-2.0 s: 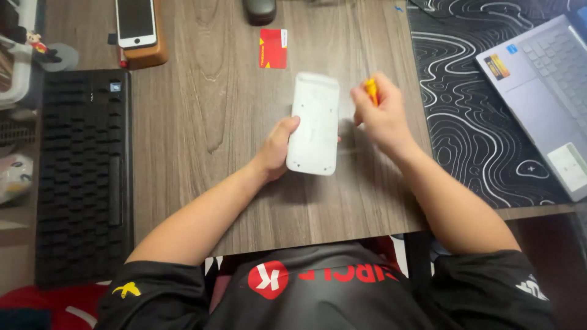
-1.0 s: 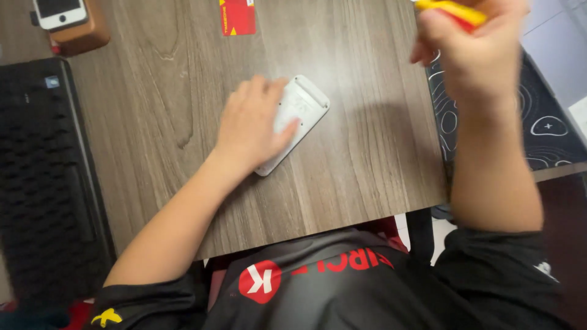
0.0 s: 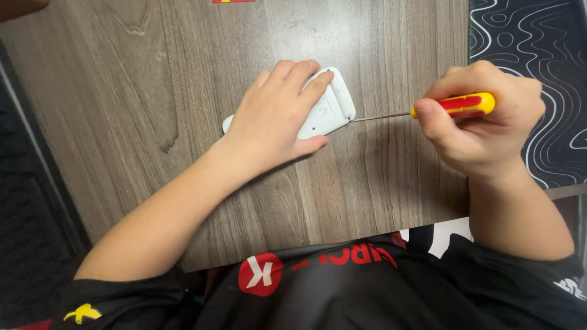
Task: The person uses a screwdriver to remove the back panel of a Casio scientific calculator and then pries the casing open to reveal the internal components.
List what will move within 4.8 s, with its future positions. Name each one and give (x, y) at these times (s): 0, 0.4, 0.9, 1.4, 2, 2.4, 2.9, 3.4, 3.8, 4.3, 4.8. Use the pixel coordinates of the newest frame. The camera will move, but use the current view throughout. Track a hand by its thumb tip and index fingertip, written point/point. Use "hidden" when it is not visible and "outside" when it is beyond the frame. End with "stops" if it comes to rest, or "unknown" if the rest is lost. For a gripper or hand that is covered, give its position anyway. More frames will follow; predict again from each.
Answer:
red and yellow screwdriver: (420, 111) (419, 113) (419, 118) (416, 121) (378, 128) (397, 126) (384, 135) stops
left hand: (322, 143)/(326, 74) (321, 148)/(307, 83) stops
right hand: (419, 94)/(434, 104) (416, 94)/(433, 107) (411, 102)/(430, 112) (407, 105)/(428, 115) (385, 111)/(412, 122) (411, 120)/(413, 120) (399, 125)/(428, 147) (413, 109)/(417, 129) (405, 107)/(414, 126) (395, 109)/(438, 128) (393, 137)/(392, 132)

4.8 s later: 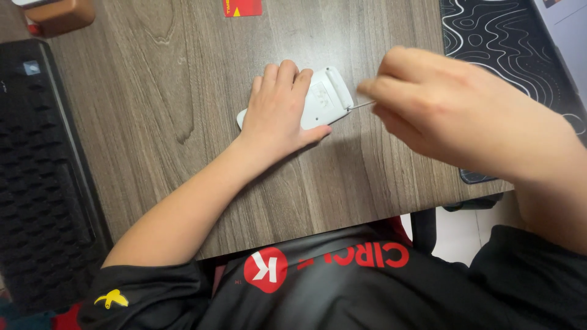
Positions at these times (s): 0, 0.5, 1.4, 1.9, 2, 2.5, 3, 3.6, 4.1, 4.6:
red and yellow screwdriver: (371, 103) (359, 108) (365, 103) (371, 101) (363, 104) (362, 104) (368, 103) (380, 93) (373, 98) (375, 98)
right hand: (378, 106)/(377, 101) (394, 100)/(372, 108) (376, 92)/(389, 90) (375, 84)/(403, 93) (373, 93)/(395, 97) (366, 95)/(395, 95) (369, 85)/(406, 94) (379, 65)/(415, 78) (372, 79)/(411, 78) (375, 84)/(402, 83)

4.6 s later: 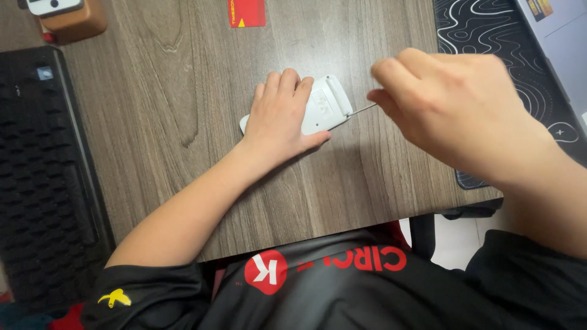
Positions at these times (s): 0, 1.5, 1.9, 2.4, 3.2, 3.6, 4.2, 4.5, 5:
red and yellow screwdriver: (374, 105) (418, 72) (419, 72) (426, 61) (389, 50) (387, 56) (348, 72) (356, 60) (352, 68)
tiny dark screw: (349, 116) (340, 106) (336, 105) (313, 86) (277, 58) stops
tiny dark screw: (328, 78) (328, 78) (328, 78) (328, 78) (333, 81) (338, 85) stops
left hand: (328, 138)/(308, 83) (337, 124)/(330, 91) (332, 105)/(324, 106) (286, 59)/(283, 57) (332, 137)/(320, 98) (332, 142)/(323, 103) stops
right hand: (374, 92)/(400, 91) (432, 47)/(431, 45) (436, 47)/(431, 44) (439, 36)/(442, 26) (396, 23)/(405, 38) (392, 29)/(401, 44) (346, 43)/(376, 50) (359, 43)/(374, 41) (352, 49)/(382, 53)

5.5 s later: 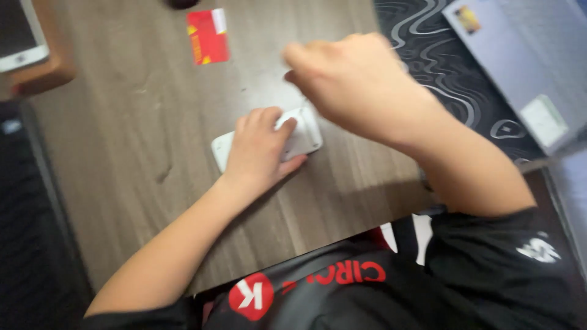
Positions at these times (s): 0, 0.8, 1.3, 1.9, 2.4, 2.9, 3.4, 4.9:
red and yellow screwdriver: (305, 101) (308, 96) (310, 92) (306, 107) (307, 94) (314, 86) (314, 90) (317, 85)
tiny dark screw: (302, 108) (309, 108) (310, 109) (309, 112) (293, 116) stops
right hand: (293, 78)/(309, 70) (322, 85)/(296, 86) (331, 78)/(307, 81) (308, 87)/(315, 81) (301, 74)/(320, 65) (307, 62)/(334, 66) (309, 70)/(323, 68) (316, 72)/(312, 59)

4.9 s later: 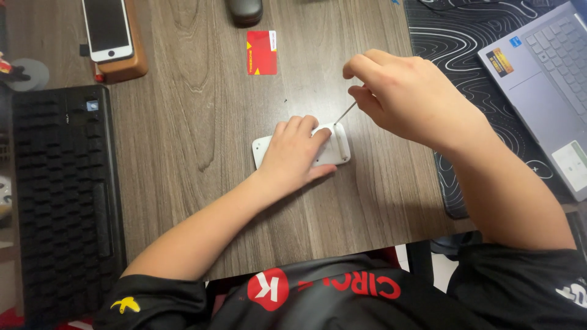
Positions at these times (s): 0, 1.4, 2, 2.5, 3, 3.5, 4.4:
red and yellow screwdriver: (356, 102) (397, 94) (391, 91) (345, 104) (345, 105) (344, 107) (319, 124)
tiny dark screw: (335, 125) hidden (284, 98) stops
left hand: (333, 170)/(323, 135) (282, 100)/(280, 100) (280, 103)/(281, 93) (303, 183)/(289, 127) (296, 182)/(288, 132) stops
right hand: (356, 91)/(355, 79) (403, 79)/(404, 75) (397, 77)/(399, 73) (350, 93)/(344, 89) (350, 93)/(345, 87) (350, 92)/(346, 90) (324, 117)/(314, 109)

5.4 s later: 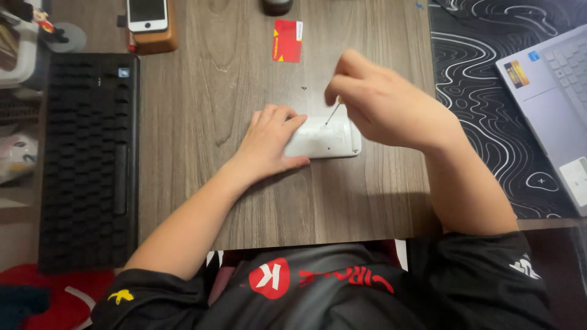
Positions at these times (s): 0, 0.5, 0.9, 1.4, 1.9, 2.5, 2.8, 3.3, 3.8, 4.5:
red and yellow screwdriver: (338, 105) (337, 111) (338, 110) (340, 105) (349, 102) (346, 99) (345, 100) (345, 100) (347, 105) (425, 47)
left hand: (307, 164)/(305, 120) (306, 163)/(304, 120) (307, 163)/(303, 121) (307, 162)/(303, 120) (308, 161)/(303, 120) (325, 133)/(325, 114) (322, 122)/(323, 122) (324, 122)/(323, 122) (324, 120)/(320, 122) (288, 84)/(287, 86)
right hand: (356, 95)/(331, 101) (344, 93)/(342, 93) (343, 86)/(348, 90) (342, 93)/(343, 92) (351, 80)/(354, 82) (348, 92)/(341, 85) (339, 78)/(365, 79) (348, 86)/(343, 81) (353, 93)/(332, 85) (442, 32)/(432, 17)

